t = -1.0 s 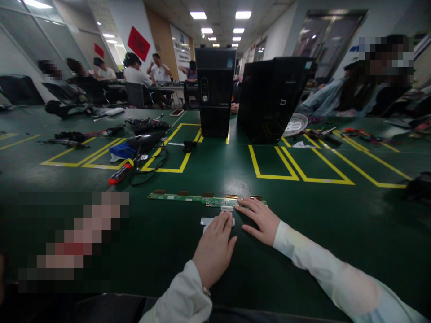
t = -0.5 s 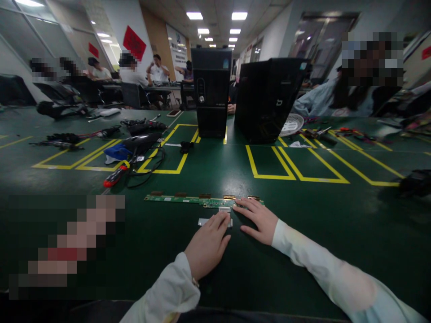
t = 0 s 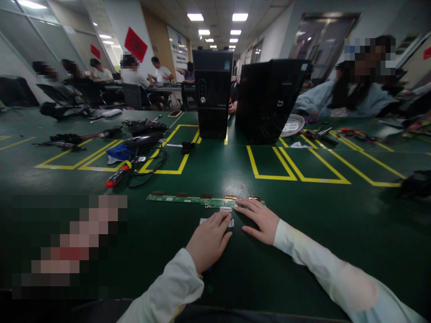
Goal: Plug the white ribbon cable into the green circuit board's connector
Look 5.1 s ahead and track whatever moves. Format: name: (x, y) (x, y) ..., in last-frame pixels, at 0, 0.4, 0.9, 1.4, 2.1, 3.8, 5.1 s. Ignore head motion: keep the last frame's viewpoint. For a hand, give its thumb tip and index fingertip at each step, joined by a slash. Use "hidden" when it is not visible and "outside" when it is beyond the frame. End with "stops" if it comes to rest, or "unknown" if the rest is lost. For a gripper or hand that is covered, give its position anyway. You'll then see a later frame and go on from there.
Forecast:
white ribbon cable: (205, 223) (213, 226) (208, 231) (210, 231) (265, 234) (366, 210) (239, 211)
long green circuit board: (205, 201) (206, 202) (204, 203) (201, 205) (271, 212) (393, 210) (393, 210)
left hand: (230, 233)/(234, 217) (223, 233)/(224, 214) (182, 242)/(184, 224) (187, 237)/(189, 220) stops
right hand: (243, 228)/(236, 208) (243, 228)/(236, 208) (242, 224)/(235, 208) (232, 235)/(224, 215) (292, 254)/(284, 230) (385, 226)/(392, 224) (254, 220)/(245, 212)

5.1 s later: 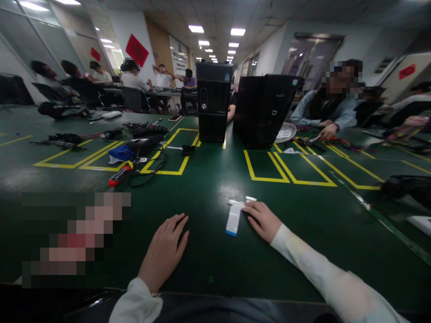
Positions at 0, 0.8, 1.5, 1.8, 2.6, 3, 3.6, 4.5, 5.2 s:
white ribbon cable: (236, 209) (188, 237) stops
long green circuit board: (367, 206) (367, 206) (367, 206) (368, 208) (321, 211) (311, 208) (255, 200) (205, 198) (205, 199)
right hand: (250, 217)/(242, 211) (206, 255)/(195, 237) (338, 207)/(347, 204) (375, 215)/(386, 218) (347, 233)/(347, 221) (344, 232)/(348, 223) (286, 220)/(287, 208) (239, 221)/(239, 202) (238, 213)/(232, 205)

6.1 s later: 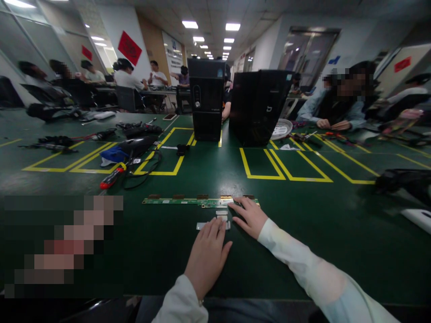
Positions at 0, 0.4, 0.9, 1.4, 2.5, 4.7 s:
left hand: (228, 240)/(227, 223) (232, 238)/(227, 220) (229, 235)/(226, 216) (226, 233)/(227, 216) (196, 230)/(199, 212) (175, 235)/(177, 219)

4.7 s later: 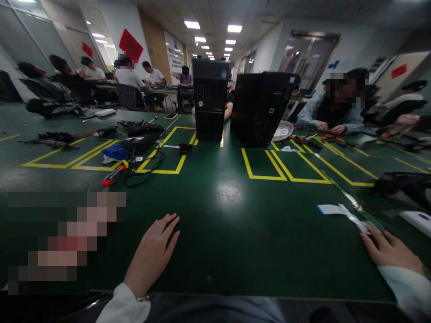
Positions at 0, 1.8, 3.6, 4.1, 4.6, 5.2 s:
white ribbon cable: hidden (344, 215) (194, 244) stops
long green circuit board: hidden (360, 203) (360, 203) (345, 203) (334, 203) (256, 199)

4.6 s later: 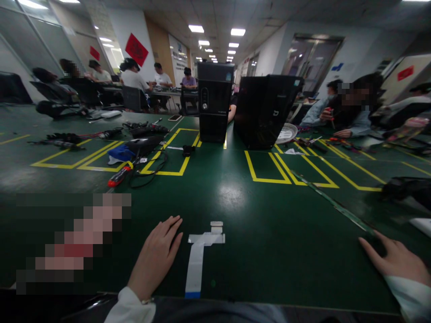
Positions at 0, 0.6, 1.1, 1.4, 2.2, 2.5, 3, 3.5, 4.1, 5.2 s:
white ribbon cable: (198, 247) (198, 247) (198, 247) (198, 247) (203, 236) (206, 234) (206, 235) (206, 235) (206, 234) (211, 235)
long green circuit board: (340, 208) (261, 202) (216, 202) (201, 208) (204, 209) stops
left hand: (181, 235)/(182, 220) (181, 235)/(183, 220) (182, 235)/(182, 220) (181, 235)/(182, 220) (226, 248)/(227, 229) (231, 243)/(232, 226) (233, 243)/(231, 226) (232, 242)/(231, 226) (231, 239)/(232, 224) (223, 241)/(227, 223)
right hand: (360, 239)/(367, 233) (300, 234)/(290, 218) (255, 224)/(246, 213) (243, 226)/(234, 216) (238, 227)/(232, 212) (238, 227)/(232, 212) (238, 227)/(232, 212) (239, 229)/(232, 213) (241, 232)/(233, 213) (241, 232)/(233, 213)

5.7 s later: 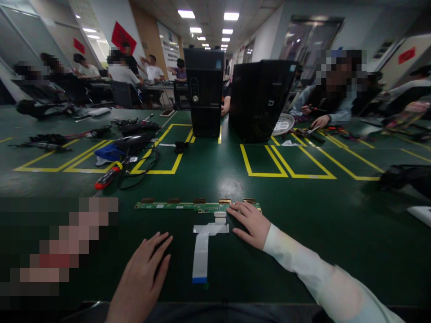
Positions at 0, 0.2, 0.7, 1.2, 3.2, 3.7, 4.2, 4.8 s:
white ribbon cable: (203, 237) (203, 237) (203, 237) (220, 241) (347, 210) (309, 208) (209, 235) (190, 237)
long green circuit board: (197, 206) (194, 208) (190, 213) (209, 218) (367, 200) stops
right hand: (234, 230)/(227, 210) (235, 228)/(227, 212) (220, 237)/(211, 220) (240, 246)/(229, 226) (359, 212)/(370, 211) (326, 219)/(320, 210) (231, 237)/(220, 229) (213, 249)/(202, 230)

